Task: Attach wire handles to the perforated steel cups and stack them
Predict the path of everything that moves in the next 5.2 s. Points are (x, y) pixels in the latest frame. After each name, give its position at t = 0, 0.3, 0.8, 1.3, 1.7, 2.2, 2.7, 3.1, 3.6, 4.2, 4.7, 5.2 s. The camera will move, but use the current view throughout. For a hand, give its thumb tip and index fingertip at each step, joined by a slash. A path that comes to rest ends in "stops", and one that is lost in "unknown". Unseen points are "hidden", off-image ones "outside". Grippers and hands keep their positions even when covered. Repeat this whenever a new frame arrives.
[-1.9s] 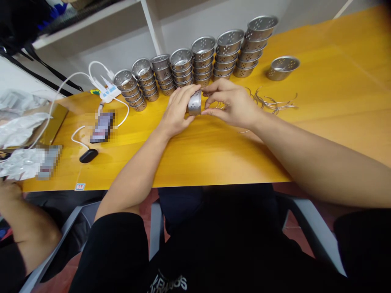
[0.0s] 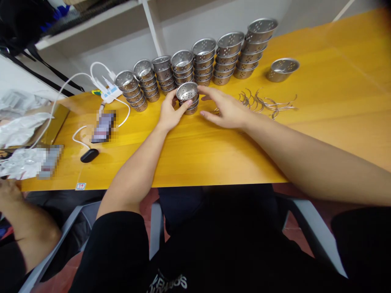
perforated steel cup: (187, 94) (188, 93) (188, 94) (187, 95) (187, 95) (184, 89) stops
perforated steel cup: (282, 70) (282, 70) (282, 70) (282, 70) (282, 70) (279, 67) (247, 73) (209, 80) (199, 102) (200, 104) (197, 100) (187, 90)
short stack of steel cups: (191, 108) (191, 108) (191, 108) (191, 108) (188, 105) (185, 101) (185, 104) stops
left hand: (190, 104)/(183, 90) (190, 105)/(183, 89) (189, 106)/(184, 90) (190, 104)/(185, 90) (195, 112)/(183, 86) (184, 102)/(174, 88) (184, 101)/(168, 80) (197, 109)/(182, 75) (203, 120)/(200, 87) (207, 119)/(205, 91) (204, 115)/(200, 87) (194, 105)/(182, 74)
right hand: (197, 120)/(191, 89) (197, 119)/(191, 93) (199, 116)/(192, 93) (198, 117)/(192, 94) (226, 85)/(222, 67) (276, 72)/(278, 68) unknown

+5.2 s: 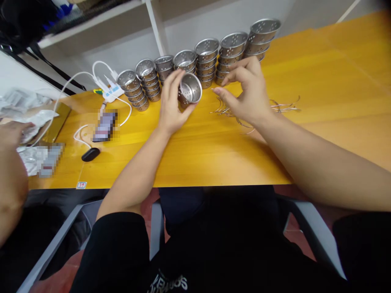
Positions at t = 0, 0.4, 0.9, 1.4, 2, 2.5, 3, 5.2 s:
perforated steel cup: (189, 90) (166, 84) (178, 87) (190, 93) (191, 94) (198, 97) (198, 97) (296, 41)
short stack of steel cups: (189, 103) (189, 103) (189, 103) (189, 103) (194, 112) (196, 117) (197, 119) (279, 62)
left hand: (196, 105)/(184, 74) (169, 88)/(168, 80) (183, 97)/(175, 81) (192, 106)/(186, 89) (193, 107)/(188, 89) (198, 112)/(196, 90) (201, 110)/(197, 91) (153, 97)/(152, 97)
right hand: (213, 93)/(212, 84) (210, 112)/(216, 103) (201, 118)/(196, 89) (202, 117)/(195, 84) (200, 118)/(194, 89) (197, 123)/(187, 93) (196, 124)/(186, 102) (274, 75)/(292, 47)

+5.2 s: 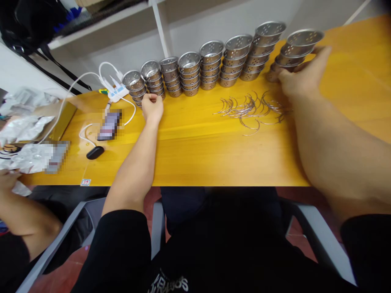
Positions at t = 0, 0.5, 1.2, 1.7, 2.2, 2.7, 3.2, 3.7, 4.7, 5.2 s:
perforated steel cup: (302, 43) (296, 38) stops
perforated steel cup: (133, 80) (133, 80) (130, 77) (151, 59) (200, 100) (199, 100) (198, 102) (198, 102) (204, 106) (206, 108)
curved wire handle: hidden hidden hidden hidden hidden (231, 104) (227, 106) (224, 105) (214, 100) (208, 105)
left hand: (158, 97)/(157, 98) (148, 96)/(147, 94) (144, 68)/(131, 84) (166, 60)/(148, 59) (206, 115)/(195, 91) (204, 115)/(194, 92) (207, 114)/(196, 93) (205, 114)/(196, 94) (207, 119)/(200, 95) (216, 121)/(205, 96)
right hand: (279, 77)/(298, 50) (279, 77)/(294, 56) (278, 78)/(292, 58) (276, 77)/(297, 55) (266, 65)/(274, 66) (234, 109)/(237, 108) (234, 108)/(233, 109) (230, 105)/(229, 106) (203, 102)/(211, 102) (203, 103)/(210, 100)

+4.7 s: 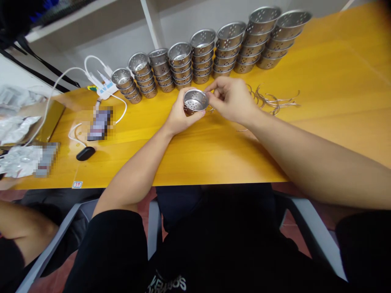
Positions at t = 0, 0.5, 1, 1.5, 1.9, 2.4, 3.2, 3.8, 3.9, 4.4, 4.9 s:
perforated steel cup: (195, 102) (198, 104) (196, 104) (195, 104) (193, 101) (193, 102) (184, 102) (184, 105) stops
perforated steel cup: (122, 79) (122, 79) (122, 79) (122, 79) (122, 79) (122, 79) (122, 79) (122, 79) (122, 79) (121, 79) (119, 65)
curved wire handle: (206, 95) (201, 100) (197, 106) (195, 106) (195, 99) (193, 100) hidden hidden hidden hidden hidden
left hand: (200, 116)/(193, 90) (209, 117)/(198, 91) (205, 117)/(200, 95) (204, 118)/(200, 94) (200, 113)/(193, 88) (200, 114)/(193, 87) (193, 111)/(183, 92) (189, 116)/(181, 96) (188, 109)/(176, 93) (131, 87)/(122, 81) (129, 84)/(126, 79)
right hand: (195, 98)/(203, 98) (195, 98)/(202, 95) (198, 107)/(207, 103) (196, 114)/(205, 107) (199, 104)/(197, 95) (197, 115)/(190, 108) (204, 103)/(200, 97) (205, 103)/(200, 102) (207, 102)/(202, 103) (211, 103)/(204, 104) unknown

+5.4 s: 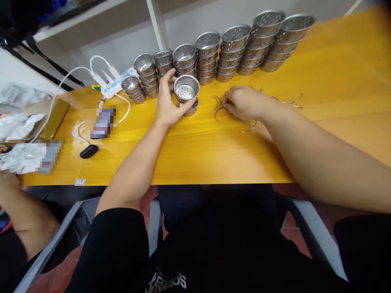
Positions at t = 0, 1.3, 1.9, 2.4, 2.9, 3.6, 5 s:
perforated steel cup: (186, 90) (180, 94) (188, 94) (206, 104) (206, 105) (201, 102) (195, 96)
curved wire handle: (220, 104) (219, 99) (215, 90) (203, 103) (204, 103) (202, 104) (198, 90)
left hand: (197, 99)/(176, 69) (196, 101)/(179, 84) (198, 105)/(185, 81) (213, 125)/(205, 92) (212, 127)/(206, 91) (210, 116)/(204, 91) (203, 106)/(194, 77)
right hand: (222, 106)/(224, 107) (219, 104)/(214, 102) (208, 92)/(212, 94) (199, 99)/(209, 97) (198, 98)/(210, 94) (206, 106)/(212, 101) (201, 106)/(197, 92)

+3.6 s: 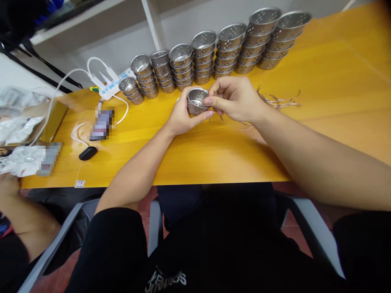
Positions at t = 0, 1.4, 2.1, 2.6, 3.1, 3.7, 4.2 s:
perforated steel cup: (198, 102) (192, 96) (193, 97) (193, 95) (180, 93) (184, 97) (182, 96)
curved wire handle: (199, 104) (195, 90) (195, 93) (192, 94) hidden hidden hidden
left hand: (208, 116)/(201, 91) (201, 106)/(191, 77) (198, 108)/(189, 80) (199, 110)/(189, 79) (187, 101)/(175, 81) (192, 108)/(181, 89) (191, 109)/(179, 89)
right hand: (201, 106)/(209, 101) (198, 106)/(194, 92) (199, 108)/(191, 100) (197, 110)/(186, 98) (200, 107)/(194, 90) (201, 106)/(197, 96) (200, 108)/(196, 98)

